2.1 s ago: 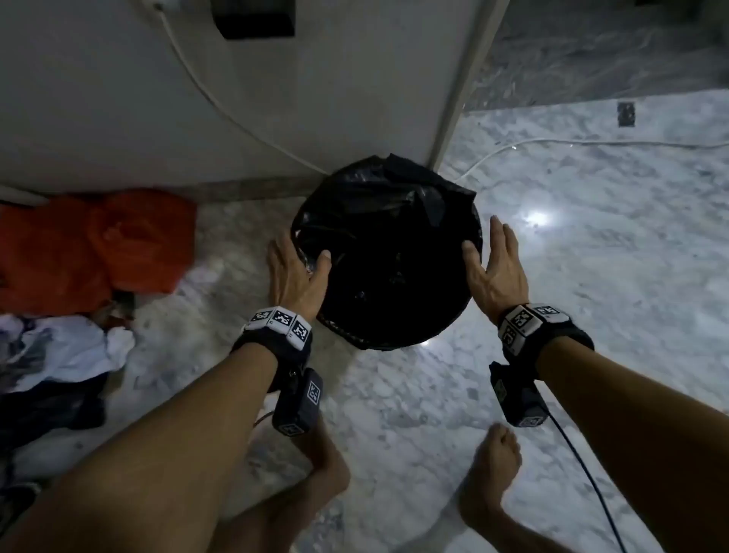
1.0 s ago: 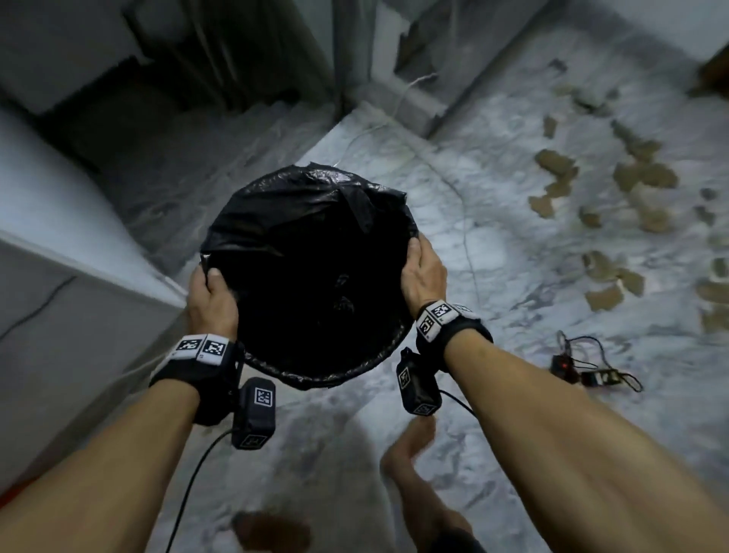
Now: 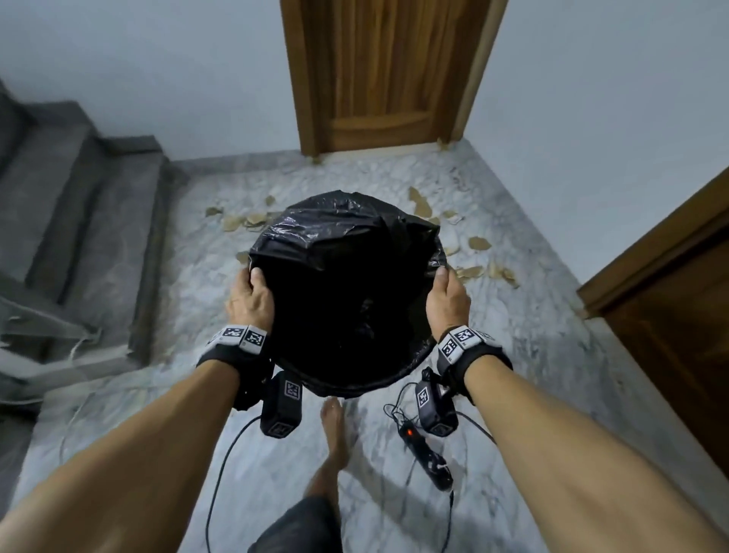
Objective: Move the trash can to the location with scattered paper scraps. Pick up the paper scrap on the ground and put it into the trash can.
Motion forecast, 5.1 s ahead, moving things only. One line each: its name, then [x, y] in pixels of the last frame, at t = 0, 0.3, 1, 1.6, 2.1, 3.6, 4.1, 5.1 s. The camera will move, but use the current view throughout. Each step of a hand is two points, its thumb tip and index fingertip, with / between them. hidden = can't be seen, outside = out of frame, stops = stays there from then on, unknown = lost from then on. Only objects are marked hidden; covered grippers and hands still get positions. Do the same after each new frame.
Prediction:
trash can with black liner: [347, 292] [394, 236] [453, 246] [453, 299] [460, 308] [462, 319] stops
rounded ribbed cardboard scrap: hidden hidden hidden [373, 313] [373, 313] [366, 322] [356, 320] [413, 253]
bunch of tan cardboard scraps: hidden hidden hidden [393, 306] [393, 306] [393, 306] [386, 313] [447, 245]
left hand: [254, 271]/[256, 273] [329, 195]/[327, 198] [410, 207]/[404, 211] [428, 284]/[425, 282] [407, 291]/[403, 294] [372, 324]/[362, 327] [364, 322]/[367, 325] [421, 256]/[409, 251]
right hand: [444, 267]/[436, 267] [475, 218]/[468, 225] [512, 222]/[505, 230] [493, 276]/[491, 282] [474, 263]/[481, 262] [389, 327]/[393, 323] [387, 318]/[396, 303] [446, 250]/[454, 248]

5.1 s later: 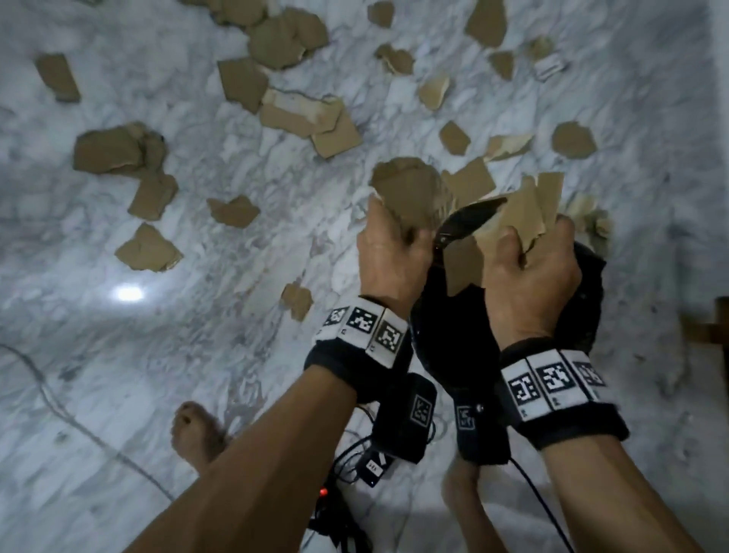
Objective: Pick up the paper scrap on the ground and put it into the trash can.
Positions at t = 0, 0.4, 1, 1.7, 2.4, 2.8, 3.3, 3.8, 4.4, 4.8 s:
small brown cardboard scrap: [296, 300] [296, 300] [296, 300] [175, 245] hidden hidden hidden hidden hidden hidden
jagged brown cardboard scrap: [233, 211] [233, 211] [233, 211] [233, 211] [217, 215] [165, 191] [144, 191] [163, 169] [447, 181] [499, 313]
triangular cardboard scrap: [148, 250] [148, 250] [148, 250] [148, 250] [166, 250] [115, 195] hidden hidden hidden hidden
oblong brown cardboard scrap: [153, 195] [153, 195] [153, 195] [153, 195] [153, 195] [153, 195] [149, 177] hidden hidden hidden
large brown cardboard scrap: [108, 151] [108, 151] [108, 151] [108, 151] [108, 151] [108, 151] [131, 142] [110, 123] [413, 139] [515, 264]
left hand: [422, 225]/[394, 193] [419, 274]/[405, 252] [255, 299]/[246, 288] [136, 257]/[123, 247] [157, 253]/[136, 248] [101, 197]/[97, 197] [116, 170]/[116, 148] [99, 141]/[105, 137] [390, 149]/[384, 155] [519, 278]/[506, 256]
right hand: [512, 227]/[538, 217] [485, 267]/[499, 257] [304, 305]/[311, 288] [208, 260]/[217, 253] [215, 216]/[232, 204] [159, 197]/[176, 196] [140, 196]/[165, 183] [149, 178]/[165, 176] [432, 173]/[442, 192] [531, 303]/[551, 334]

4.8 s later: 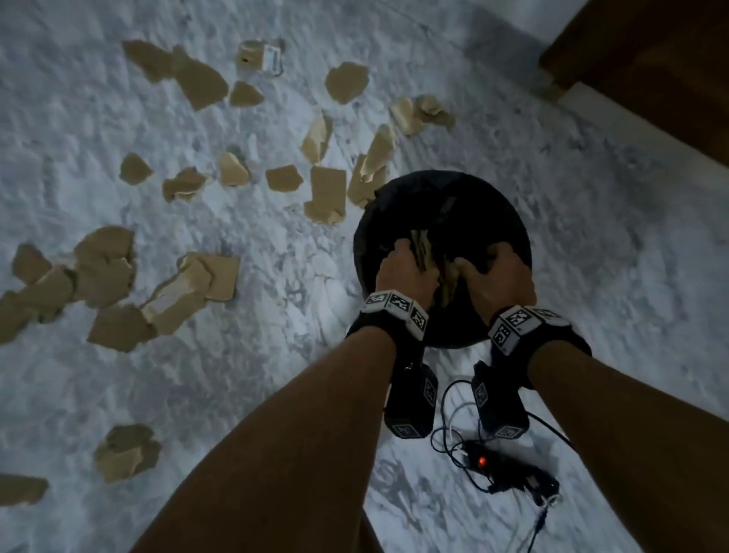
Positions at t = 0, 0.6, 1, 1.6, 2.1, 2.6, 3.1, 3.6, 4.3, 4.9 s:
folded cardboard scrap: [126, 452] [126, 452] [126, 452] [111, 463] [113, 468] [117, 394] [416, 228] hidden hidden hidden
cardboard strip: [20, 490] [20, 490] [20, 490] [42, 476] [87, 477] [69, 438] [354, 255] hidden hidden hidden
left hand: [436, 258]/[412, 248] [136, 373]/[123, 359] outside [40, 486]/outside [59, 490]/[36, 491] [46, 446]/[31, 458] [335, 248]/[342, 267] [298, 288]/[289, 282] outside outside
right hand: [459, 258]/[489, 252] [181, 354]/[208, 337] [56, 472]/[77, 434] [128, 476]/[111, 440] [123, 471]/[121, 453] [121, 403]/[129, 391] [409, 233]/[424, 237] [356, 268]/[372, 261] outside outside

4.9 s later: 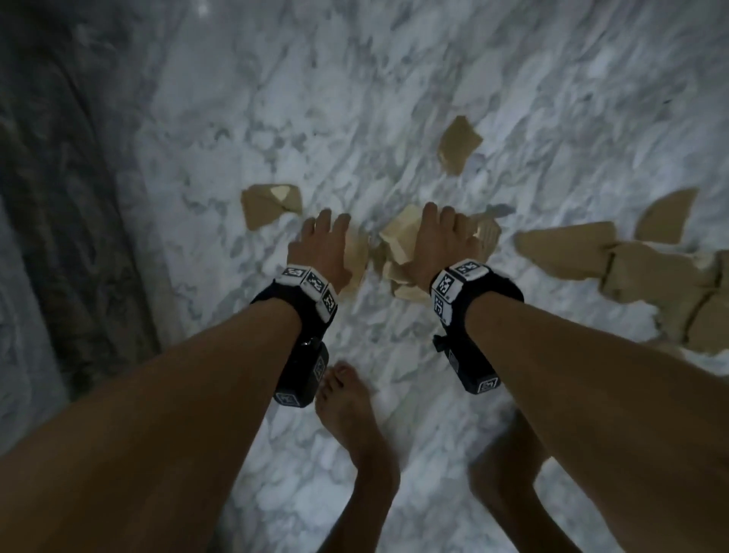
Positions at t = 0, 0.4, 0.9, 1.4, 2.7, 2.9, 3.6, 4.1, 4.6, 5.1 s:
pale cardboard scrap: [354, 257] [349, 266] [305, 229] [319, 240] [649, 299] outside outside hidden hidden hidden
small scrap with pale corner: [270, 204] [270, 204] [245, 197] hidden hidden hidden hidden hidden hidden hidden
stack of pale cardboard scraps: [404, 245] [417, 240] [445, 159] [443, 156] [723, 321] outside outside outside hidden hidden
small diamond cardboard scrap: [458, 144] [458, 144] [413, 165] [412, 151] hidden hidden hidden hidden hidden hidden
long peeled cardboard scrap: [726, 401] [726, 401] [726, 401] [726, 401] [726, 401] [726, 401] [726, 401] [726, 401] [726, 401] outside
left hand: [346, 271]/[343, 217] [344, 259]/[334, 238] [309, 220]/[291, 193] [323, 234]/[286, 214] [616, 334]/[608, 294] outside outside outside outside outside
right hand: [393, 270]/[431, 216] [416, 261]/[441, 208] [434, 184]/[471, 140] [425, 168]/[471, 141] outside outside outside outside outside outside

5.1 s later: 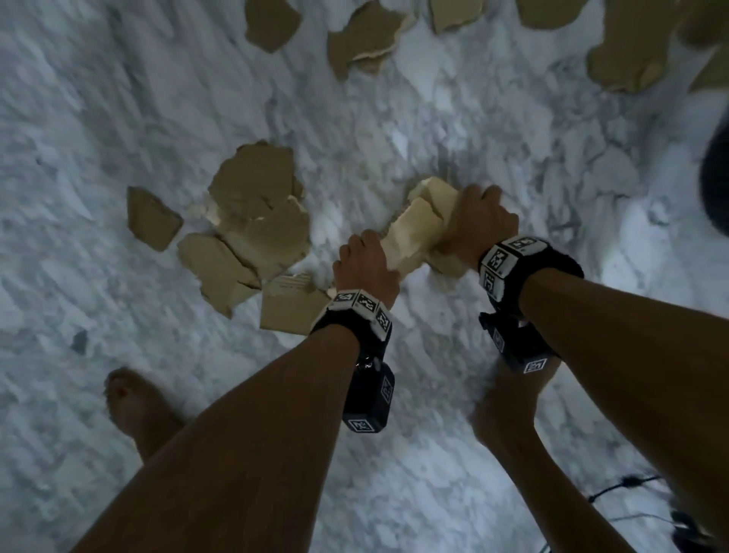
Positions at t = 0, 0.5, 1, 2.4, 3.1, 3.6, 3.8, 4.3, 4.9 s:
long peeled cardboard scrap: [410, 234] [229, 225] [210, 244] outside hidden hidden hidden hidden hidden
square tan cardboard scrap: [442, 211] [288, 210] [281, 214] outside outside hidden hidden hidden hidden
angular brown cardboard scrap: [293, 304] [293, 304] [293, 304] [293, 304] [293, 304] [293, 304] [293, 304] [269, 267] [212, 202]
broad rounded cardboard scrap: [259, 208] [259, 208] [259, 208] [259, 208] [259, 208] [259, 208] [259, 208] [256, 208] [233, 39]
small pointed cardboard scrap: [151, 218] [151, 218] [151, 218] [151, 218] [151, 218] [151, 218] [151, 218] [151, 218] [183, 185]
left hand: [397, 275]/[372, 243] [231, 259]/[188, 238] [207, 264]/[187, 259] outside outside [209, 226]/[191, 208] [235, 251]/[190, 223] [246, 253]/[223, 251] [186, 198]/[166, 197]
right hand: [431, 254]/[466, 204] [277, 245]/[325, 200] [270, 235]/[312, 213] outside outside [282, 181]/[298, 139] [257, 190]/[240, 129] [272, 222]/[274, 176] [242, 49]/outside

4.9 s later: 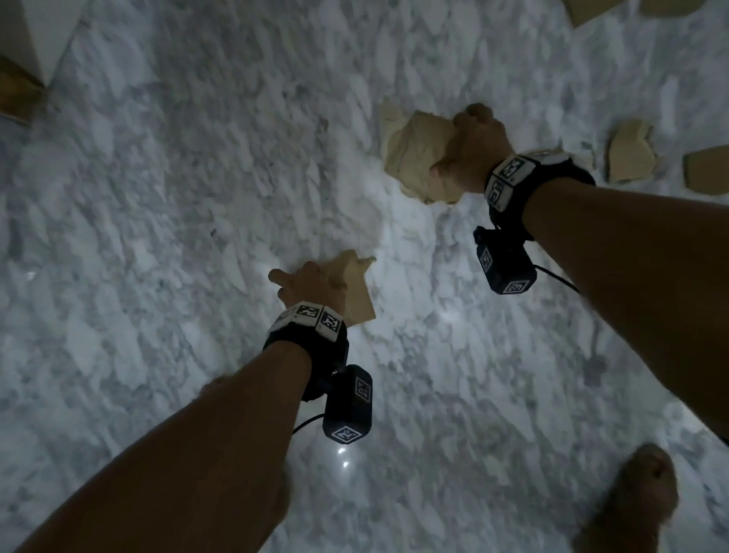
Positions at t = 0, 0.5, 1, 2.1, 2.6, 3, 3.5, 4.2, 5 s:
angular brown cardboard scrap: [354, 287] [378, 305] outside hidden hidden hidden hidden hidden hidden
broad rounded cardboard scrap: [421, 156] [444, 232] outside hidden hidden hidden hidden hidden hidden
ragged cardboard scrap: [545, 177] [545, 177] [545, 177] hidden [561, 171] [549, 163] [638, 124] [571, 9] outside
small pale cardboard scrap: [631, 151] [631, 151] [631, 151] [631, 151] [631, 151] [631, 151] [703, 173] outside [569, 62]
wide pointed cardboard scrap: outside outside outside outside outside outside outside outside [570, 95]
left hand: [341, 285]/[314, 278] [388, 291]/[364, 291] outside outside [593, 169]/[566, 129] [573, 177]/[553, 160] [661, 120]/[653, 114] outside outside
right hand: [432, 168]/[455, 126] [465, 249]/[475, 227] outside outside [641, 161]/[665, 128] [649, 169]/[659, 158] [719, 162]/outside [642, 5]/outside [594, 67]/[594, 36]

